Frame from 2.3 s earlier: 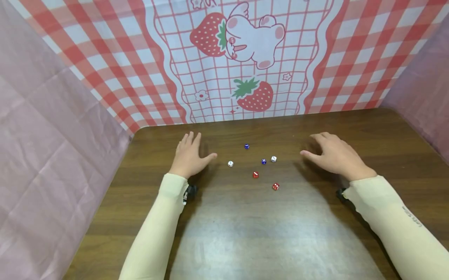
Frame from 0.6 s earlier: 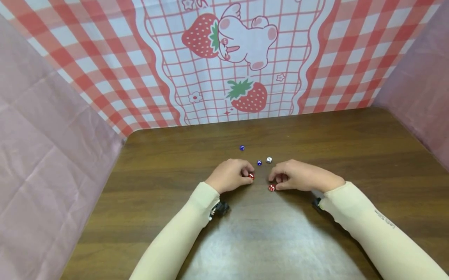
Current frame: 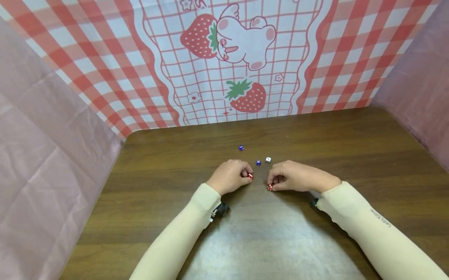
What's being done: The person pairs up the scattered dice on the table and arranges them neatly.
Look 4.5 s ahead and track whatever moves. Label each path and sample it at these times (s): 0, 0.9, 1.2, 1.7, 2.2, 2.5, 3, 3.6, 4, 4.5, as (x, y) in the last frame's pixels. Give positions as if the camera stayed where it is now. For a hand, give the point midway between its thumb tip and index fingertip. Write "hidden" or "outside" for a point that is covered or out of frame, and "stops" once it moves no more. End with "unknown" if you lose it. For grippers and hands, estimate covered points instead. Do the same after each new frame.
red die: (250, 176) (250, 177) (250, 177) (248, 178) (247, 176) (241, 173) (239, 171) (238, 179) (240, 185) (240, 189)
red die: (270, 187) (271, 182) (273, 178) (275, 177) (278, 174) (282, 171) (283, 172) (283, 180) (282, 183) (283, 185)
left hand: (256, 176) (256, 178) (255, 178) (254, 180) (252, 178) (246, 175) (244, 174) (244, 182) (245, 188) (244, 191)
right hand: (275, 188) (276, 183) (277, 180) (280, 178) (283, 176) (287, 174) (289, 174) (289, 181) (289, 184) (289, 186)

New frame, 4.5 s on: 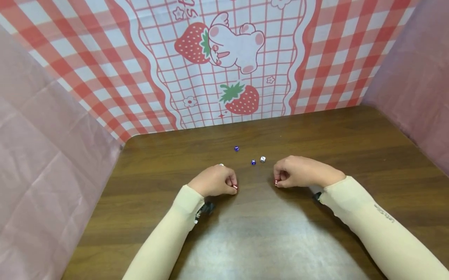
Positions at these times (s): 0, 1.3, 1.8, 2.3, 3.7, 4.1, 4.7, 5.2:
red die: (235, 187) (236, 195) (239, 203) (242, 208) (255, 215) stops
red die: (276, 183) (276, 193) (277, 200) (275, 206) (263, 213) stops
left hand: (239, 190) (240, 199) (242, 207) (244, 211) (257, 218) stops
right hand: (282, 183) (282, 195) (282, 200) (280, 207) (269, 215) stops

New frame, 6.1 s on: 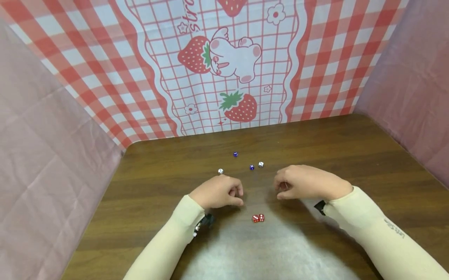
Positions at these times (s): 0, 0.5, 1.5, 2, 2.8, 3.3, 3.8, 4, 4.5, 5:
white die: (261, 164) (261, 164) (261, 164) (261, 165) (267, 168) (266, 168) (266, 166) (266, 166) (267, 168) (270, 168)
left hand: (246, 199) (229, 174) (225, 173) (226, 174) stops
right hand: (282, 196) (280, 175) (265, 166) (267, 167) (271, 170) (269, 168) (271, 168) (272, 168) (273, 169) (277, 169)

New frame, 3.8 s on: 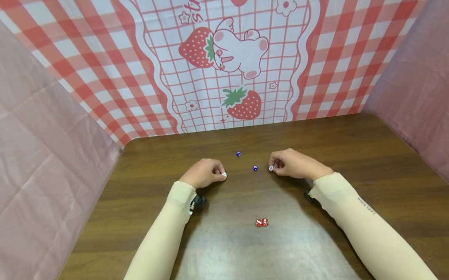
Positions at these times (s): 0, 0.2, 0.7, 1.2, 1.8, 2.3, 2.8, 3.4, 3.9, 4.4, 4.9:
white die: (224, 174) (224, 174) (224, 175) (224, 176) (224, 176) (225, 177) (226, 177) (228, 178) (232, 179) stops
white die: (271, 168) (272, 168) (273, 170) (275, 170) (277, 173) (279, 174) (278, 176) (276, 177) (274, 178) (271, 179) (270, 179)
left hand: (229, 177) (229, 177) (229, 176) (229, 177) (229, 178) (230, 179) (231, 180) (232, 180) (236, 182) stops
right hand: (276, 169) (277, 169) (278, 171) (282, 170) (283, 172) (285, 174) (285, 176) (283, 177) (280, 178) (277, 179) (276, 180)

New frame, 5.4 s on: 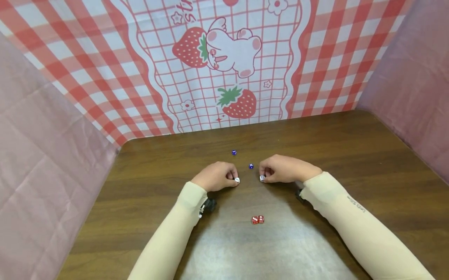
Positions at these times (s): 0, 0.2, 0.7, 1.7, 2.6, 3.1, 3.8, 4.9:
white die: (237, 180) (241, 180) (249, 181) stops
left hand: (241, 181) (245, 182) (253, 182) (255, 183) (255, 183) (250, 181) (244, 179) (238, 168)

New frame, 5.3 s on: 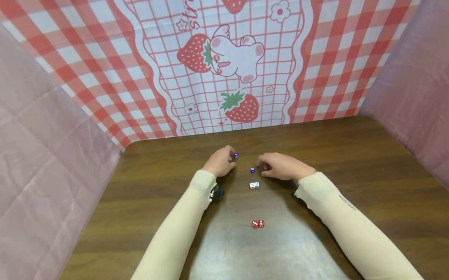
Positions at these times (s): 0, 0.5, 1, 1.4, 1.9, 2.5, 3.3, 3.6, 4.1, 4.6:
blue die: (236, 156) (236, 155) (241, 160) (242, 164) (241, 167) (237, 162) (237, 157) (238, 158) (238, 160) (239, 162)
blue die: (252, 170) (252, 169) (252, 171) (251, 172) (253, 171) (266, 160) (270, 153) (269, 155) (269, 156) (267, 158)
left hand: (239, 157) (240, 154) (246, 161) (247, 167) (246, 169) (242, 164) (242, 158) (242, 158) (243, 160) (244, 163)
right hand: (264, 170) (256, 171) (256, 172) (256, 173) (258, 172) (272, 160) (276, 156) (274, 157) stops

